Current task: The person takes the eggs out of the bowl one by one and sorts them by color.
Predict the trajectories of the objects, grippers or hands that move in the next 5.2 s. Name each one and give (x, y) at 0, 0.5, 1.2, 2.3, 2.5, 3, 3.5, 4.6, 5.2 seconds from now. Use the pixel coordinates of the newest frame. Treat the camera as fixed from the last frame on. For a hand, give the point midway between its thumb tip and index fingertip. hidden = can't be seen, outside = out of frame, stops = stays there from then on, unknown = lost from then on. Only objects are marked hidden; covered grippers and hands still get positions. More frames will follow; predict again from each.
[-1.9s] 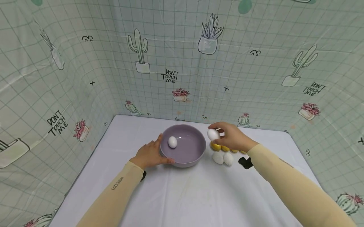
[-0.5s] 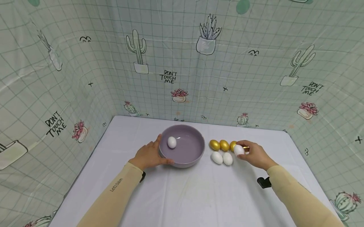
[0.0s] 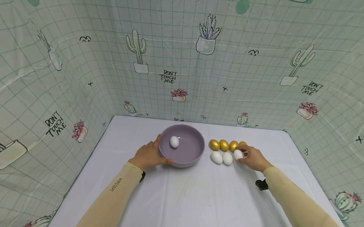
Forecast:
right hand: (237, 154) (235, 157) (236, 157) (232, 146) (225, 143) (205, 139) (194, 136) (179, 136) (175, 137)

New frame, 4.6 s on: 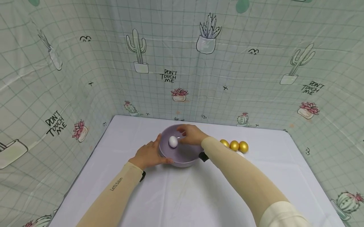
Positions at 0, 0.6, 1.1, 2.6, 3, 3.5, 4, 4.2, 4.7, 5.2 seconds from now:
white egg: (173, 142) (173, 141) (173, 141) (179, 137) (184, 135) (191, 136) (204, 139) (211, 141) (224, 144) (236, 148)
right hand: (179, 135) (175, 137) (173, 140) (179, 137) (183, 136) (190, 137) (203, 139) (209, 141) (223, 144) (234, 147)

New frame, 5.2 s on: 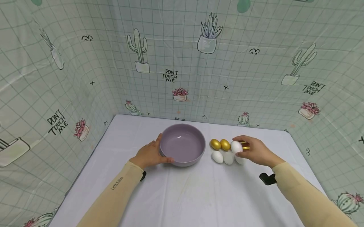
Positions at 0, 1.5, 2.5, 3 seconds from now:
white egg: (237, 148) (249, 157) stops
right hand: (235, 147) (247, 156) stops

